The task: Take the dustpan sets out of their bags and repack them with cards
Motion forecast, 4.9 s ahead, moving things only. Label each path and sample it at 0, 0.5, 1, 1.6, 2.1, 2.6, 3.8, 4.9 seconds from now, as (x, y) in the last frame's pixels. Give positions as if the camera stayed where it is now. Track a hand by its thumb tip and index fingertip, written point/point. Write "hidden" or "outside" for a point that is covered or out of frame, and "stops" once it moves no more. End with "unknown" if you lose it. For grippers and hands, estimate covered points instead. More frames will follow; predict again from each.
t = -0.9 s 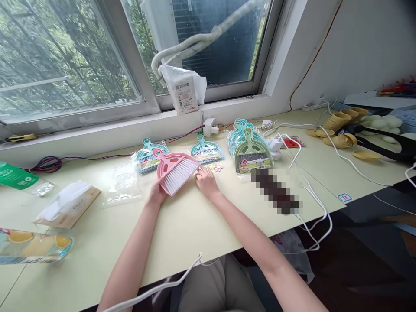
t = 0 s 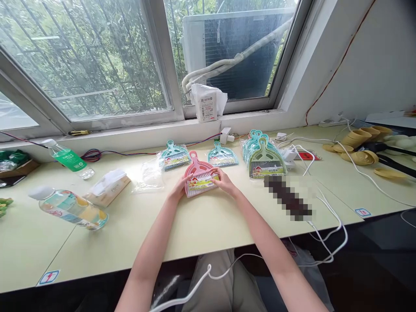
pink dustpan and brush set: (200, 177) (198, 173) (202, 170) (209, 168) (201, 177) stops
printed label card: (203, 180) (202, 180) (206, 176) (212, 174) (208, 181) stops
clear plastic bag: (148, 177) (148, 177) (148, 177) (151, 172) (171, 167) (172, 164) (181, 164) (186, 160)
left hand: (194, 174)/(196, 168) (197, 179)/(194, 167) (192, 171)/(192, 164) (167, 178)/(164, 173) (180, 174)/(181, 171) (177, 173)/(178, 168) (188, 174)/(190, 169) (186, 180)/(192, 166)
right hand: (211, 180)/(210, 172) (215, 173)/(218, 164) (208, 175)/(208, 175) (214, 173)/(215, 172) (210, 178)/(209, 176) stops

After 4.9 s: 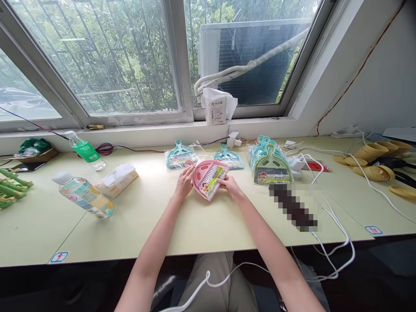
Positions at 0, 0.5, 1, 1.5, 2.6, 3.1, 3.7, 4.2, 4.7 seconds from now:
pink dustpan and brush set: (208, 178) (213, 171) (208, 172) (211, 172) (212, 169) (194, 182) (211, 168) stops
printed label card: (213, 182) (215, 175) (211, 177) (214, 179) (217, 176) (202, 189) (213, 174) stops
clear plastic bag: (192, 160) (206, 158) (206, 159) (208, 163) (211, 167) (195, 182) (210, 169) (212, 172) (213, 172)
left hand: (191, 179)/(198, 166) (198, 180)/(206, 170) (199, 173)/(197, 165) (205, 177)/(205, 171) (208, 176)/(210, 171) unknown
right hand: (216, 180)/(215, 177) (218, 176)/(219, 174) (214, 177)/(214, 176) (217, 178)/(219, 176) (218, 175)/(221, 173) (207, 185)/(205, 182) (217, 175)/(218, 172) (223, 172)/(222, 173) (220, 175)/(222, 172)

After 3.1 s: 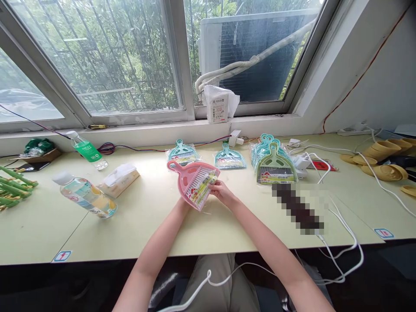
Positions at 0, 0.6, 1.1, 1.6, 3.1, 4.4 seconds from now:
pink dustpan and brush set: (195, 182) (212, 167) (213, 168) (213, 168) (215, 168) (192, 159)
printed label card: (203, 190) (215, 174) (216, 176) (217, 176) (217, 175) (193, 165)
clear plastic bag: (196, 183) (212, 169) (213, 172) (213, 172) (215, 169) (192, 160)
right hand: (208, 185)/(206, 182) (218, 175)/(219, 172) (225, 172)/(223, 172) (222, 175)/(224, 172) (228, 172)/(230, 167) (204, 164)/(207, 159)

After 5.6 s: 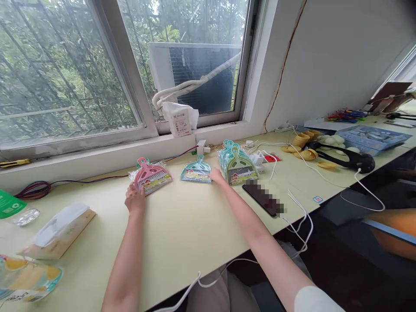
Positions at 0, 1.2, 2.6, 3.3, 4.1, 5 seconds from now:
teal dustpan and brush set: (198, 171) (180, 185) (189, 182) (185, 189) (173, 193) (196, 205)
printed label card: (155, 182) (160, 189) stops
printed label card: (196, 175) (185, 194) (197, 187) (183, 204) (208, 178) (205, 177)
clear plastic bag: (198, 172) (180, 188) (108, 208) (114, 208) stops
left hand: (144, 187)/(134, 182) (175, 193)/(174, 190) (107, 211)/(85, 210) (177, 195)/(171, 187) (160, 192)/(163, 190) (182, 195)/(185, 192)
right hand: (210, 176)/(210, 174) (191, 197)/(192, 200) (205, 183)/(205, 178) (193, 192)/(193, 186) (207, 179)/(207, 179) (202, 182)/(202, 193)

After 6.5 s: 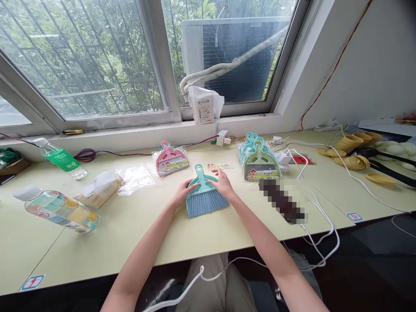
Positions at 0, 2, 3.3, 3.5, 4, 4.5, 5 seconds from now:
teal dustpan and brush set: (205, 195) (192, 173) (196, 171) (195, 170) (197, 171) (201, 171) (204, 170)
printed label card: (220, 166) (207, 171) (203, 174) (201, 175) (204, 178) (206, 176) (209, 176)
left hand: (199, 184)/(201, 182) (186, 175)/(187, 171) (194, 182)/(190, 171) (194, 182)/(190, 171) (196, 184)/(193, 173) (158, 176)/(150, 170) (141, 178)/(141, 174)
right hand: (209, 181)/(210, 174) (206, 176)/(207, 167) (194, 190)/(192, 177) (196, 185)/(197, 171) (203, 179)/(205, 176) (207, 177)/(210, 175) (209, 177)/(212, 174)

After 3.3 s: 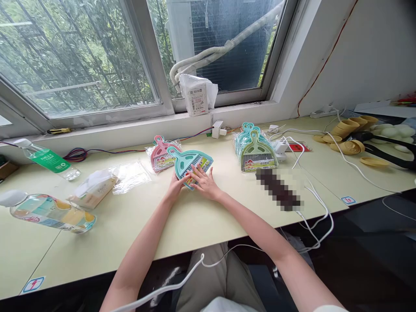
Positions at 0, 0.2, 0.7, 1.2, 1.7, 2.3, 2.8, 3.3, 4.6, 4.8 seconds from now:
teal dustpan and brush set: (191, 165) (190, 164) (193, 165) (196, 165) (200, 164) (195, 166) (193, 170) (199, 166) (197, 164) (199, 161)
clear plastic bag: (131, 176) (131, 176) (131, 176) (126, 177) (126, 175) (162, 161) (162, 163) (170, 162) (182, 152) (189, 148)
left hand: (190, 176)/(185, 165) (189, 176)/(185, 166) (192, 178)/(188, 167) (153, 172)/(144, 167) (135, 175)/(134, 171) (167, 172)/(169, 169) (158, 169)/(161, 164) (168, 172)/(173, 165) (177, 171)/(164, 162) (166, 166)/(161, 162)
right hand: (190, 184)/(187, 171) (192, 179)/(193, 165) (199, 173)/(201, 169) (203, 171)/(206, 168) (205, 170)/(208, 167) (205, 171)/(205, 167) (202, 175)/(202, 170) (206, 171)/(207, 168) stops

